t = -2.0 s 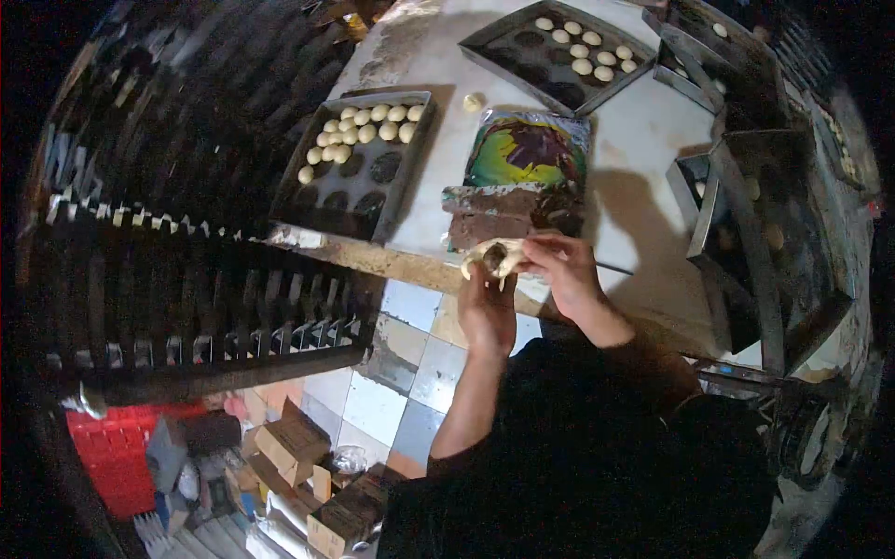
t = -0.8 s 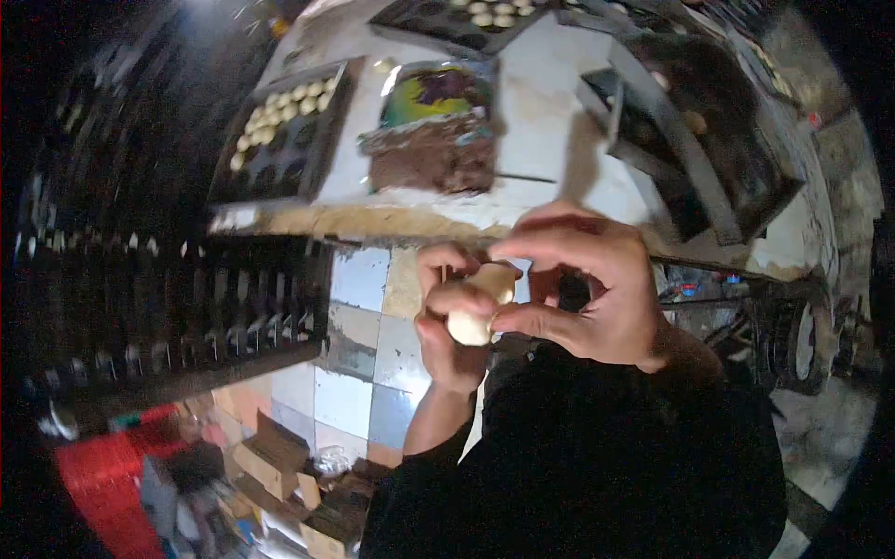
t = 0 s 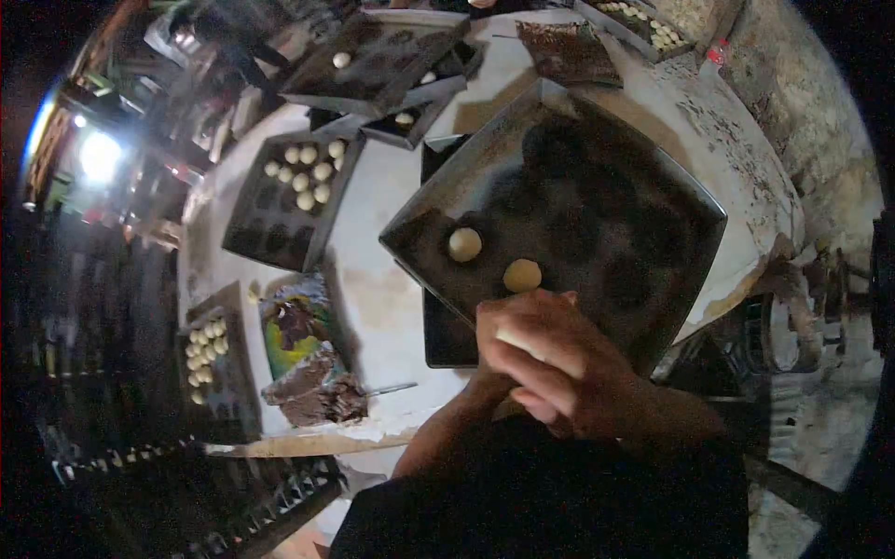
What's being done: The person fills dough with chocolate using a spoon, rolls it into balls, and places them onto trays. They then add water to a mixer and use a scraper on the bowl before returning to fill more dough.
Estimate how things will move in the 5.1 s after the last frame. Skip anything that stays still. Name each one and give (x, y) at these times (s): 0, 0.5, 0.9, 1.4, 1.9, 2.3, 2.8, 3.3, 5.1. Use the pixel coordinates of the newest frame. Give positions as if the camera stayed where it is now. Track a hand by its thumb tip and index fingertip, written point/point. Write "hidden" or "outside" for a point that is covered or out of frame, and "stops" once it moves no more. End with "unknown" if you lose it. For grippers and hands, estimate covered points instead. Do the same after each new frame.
filled dough ball: (520, 342) (519, 225) (498, 194) (509, 190) (509, 190) hidden hidden hidden hidden
left hand: (555, 330)/(549, 313) (479, 278)/(460, 237) (309, 285)/(282, 280) (308, 451)/(308, 458) (523, 534)/(522, 529) outside outside outside outside
right hand: (524, 380)/(505, 342) (491, 223)/(481, 202) (497, 220)/(472, 179) (550, 470)/(525, 446) outside (494, 557)/(488, 554) outside outside outside

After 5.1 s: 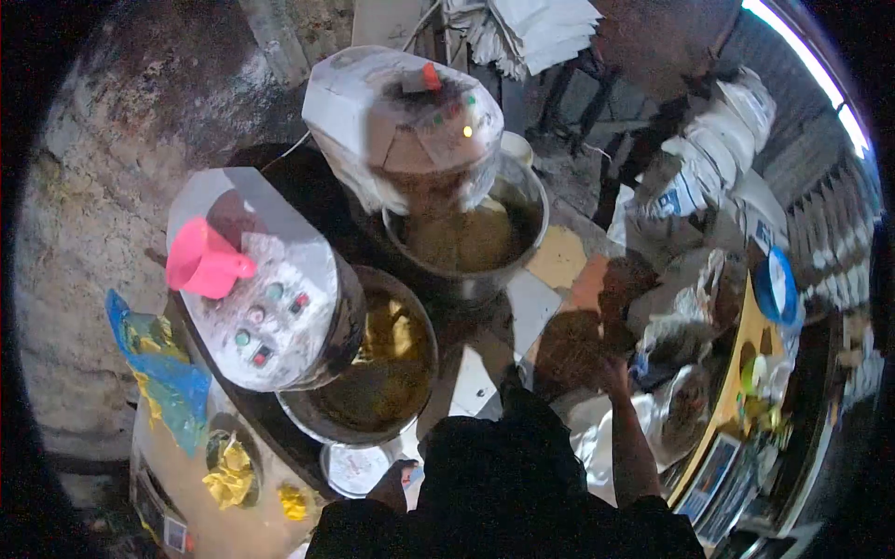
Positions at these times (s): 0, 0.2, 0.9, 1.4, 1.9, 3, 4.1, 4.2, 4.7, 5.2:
red-handled dough scraper: (425, 78) (425, 78) (429, 86) (494, 192) hidden (527, 220) (531, 220) hidden hidden hidden
left hand: (426, 461)/(424, 459) (460, 438)/(457, 436) (473, 379)/(474, 379) (559, 384)/(560, 386) (596, 420)/(598, 421) (588, 411)/(588, 416) (594, 428)/(597, 429) stops
right hand: (601, 358)/(604, 356) (590, 222)/(590, 224) (432, 77)/(417, 75) (505, 182)/(497, 177) (505, 248)/(510, 246) (512, 231)/(514, 229) (512, 234)/(513, 231) (512, 232)/(513, 230) (489, 222)/(488, 219) (514, 223)/(514, 219)

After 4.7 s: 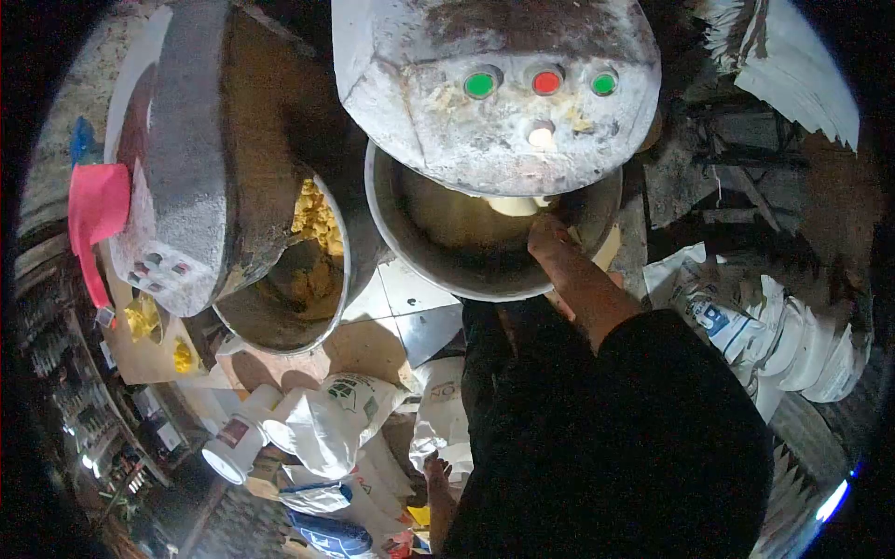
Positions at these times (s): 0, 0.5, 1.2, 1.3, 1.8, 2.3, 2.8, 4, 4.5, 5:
red-handled dough scraper: hidden hidden hidden hidden hidden hidden hidden (504, 218) (432, 283) (421, 266)
left hand: (436, 453)/(437, 453) (437, 458)/(437, 461) (453, 469)/(453, 474) (453, 470)/(453, 474) (446, 464)/(448, 465) (452, 464)/(453, 464) (455, 454)/(455, 454) (398, 377)/(402, 377) (436, 276)/(442, 260) (417, 270)/(425, 269)
right hand: (514, 209)/(517, 203) (544, 230)/(549, 225) (545, 227)/(550, 219) (546, 226)/(551, 219) (552, 225)/(557, 216) (558, 220)/(563, 210) (570, 215)/(575, 204) (516, 240)/(510, 216) (480, 345)/(483, 327) (489, 340)/(512, 327)

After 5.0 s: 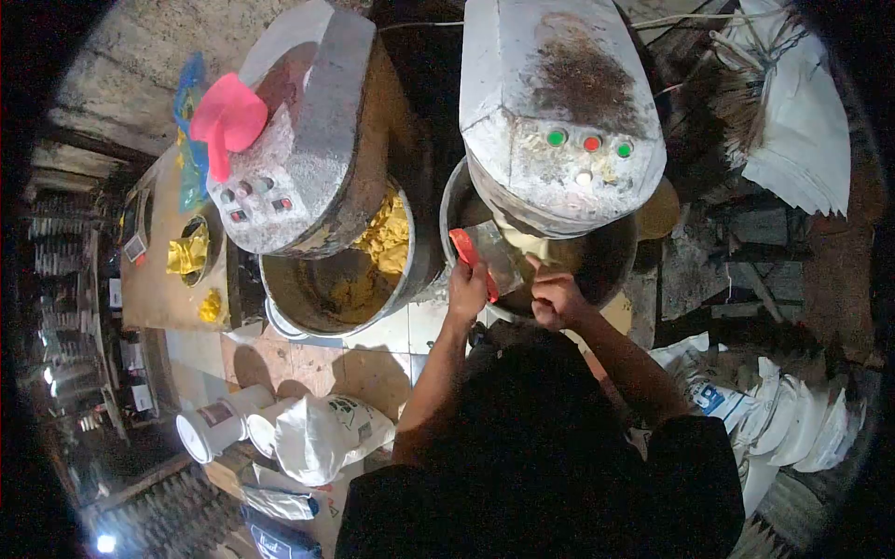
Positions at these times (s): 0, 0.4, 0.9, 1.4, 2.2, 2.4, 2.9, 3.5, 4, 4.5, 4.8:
red-handled dough scraper: (485, 260) (489, 270) (503, 271) (456, 318) (491, 291) (528, 283) (529, 232) (540, 247) (541, 247) (545, 256) (556, 296)
left hand: (482, 261)/(487, 264) (491, 268)/(491, 274) (501, 272)/(501, 273) (456, 316)/(461, 322) (494, 308)/(495, 308) (497, 322)/(499, 314) (444, 450)/(444, 450) (465, 465)/(469, 465) (451, 459)/(455, 459) (452, 451)/(456, 451) (444, 412)/(447, 410)
right hand: (532, 308)/(549, 304) (531, 304)/(539, 299) (531, 305)/(539, 295) (520, 270)/(522, 259) (499, 327)/(497, 297) (533, 299)/(530, 276) (530, 241)/(525, 228) (536, 229)/(542, 224) (544, 234)/(550, 227) (547, 240)/(549, 234) (560, 294)/(561, 293)

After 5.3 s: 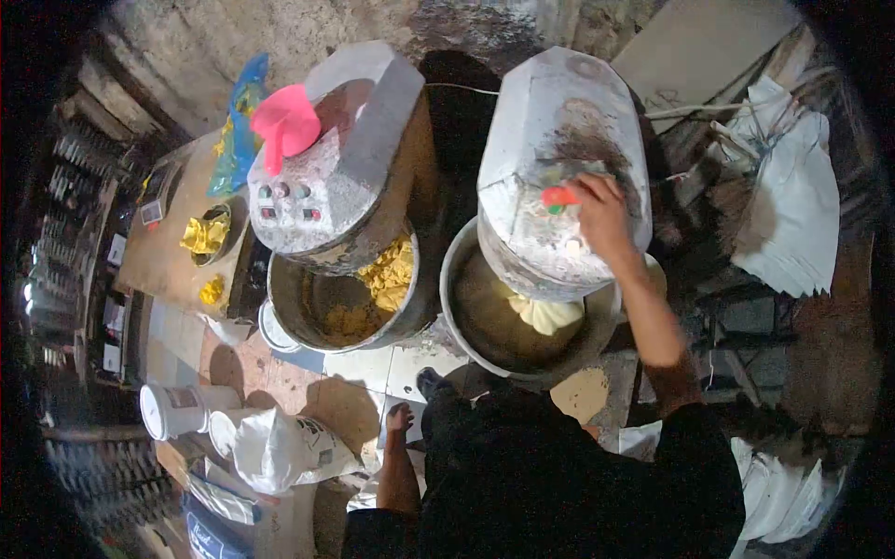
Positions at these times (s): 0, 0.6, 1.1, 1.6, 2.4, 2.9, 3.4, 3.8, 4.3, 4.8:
red-handled dough scraper: (562, 191) (589, 170) stops
pink plastic water dipper: (285, 122) (285, 122) (290, 122) (382, 222) (486, 353) (483, 356) (479, 357) stops
left hand: (404, 404)/(406, 404) (359, 445)/(362, 445) (336, 448)/(344, 448) (379, 436)/(382, 437) (407, 456)/(407, 455) (404, 449)/(407, 450) stops
right hand: (587, 209)/(569, 185) (300, 140)/(313, 149) (274, 121)/(284, 136) (403, 243)/(418, 270) (520, 383)/(520, 371) (520, 371)/(516, 376) (516, 371)/(517, 380) (516, 369)/(515, 383) (516, 366)/(511, 383) (516, 368)/(507, 378)

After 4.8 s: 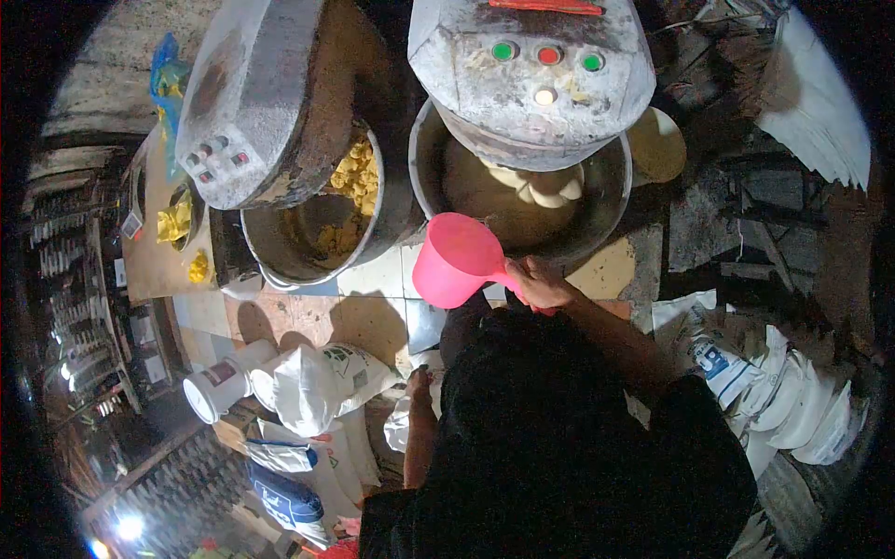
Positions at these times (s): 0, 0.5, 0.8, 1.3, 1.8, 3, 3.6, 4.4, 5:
pink plastic water dipper: (459, 260) (456, 260) (456, 259) (454, 257) (453, 254) (280, 194) (150, 147) (111, 205) hidden
left hand: (421, 363)/(427, 365) (420, 363)/(425, 361) (420, 362)/(423, 358) (423, 362)/(426, 359) (425, 360)/(427, 359) (399, 372)/(406, 370) (400, 411)/(399, 408) (269, 376)/(275, 375) (223, 407)/(228, 410)
right hand: (505, 264)/(500, 276) (503, 260)/(510, 282) (504, 260)/(515, 289) (503, 259)/(509, 287) (504, 255)/(507, 283) (347, 179)/(377, 181) (169, 89)/(183, 97) (152, 264)/(151, 260) (214, 286)/(216, 280)

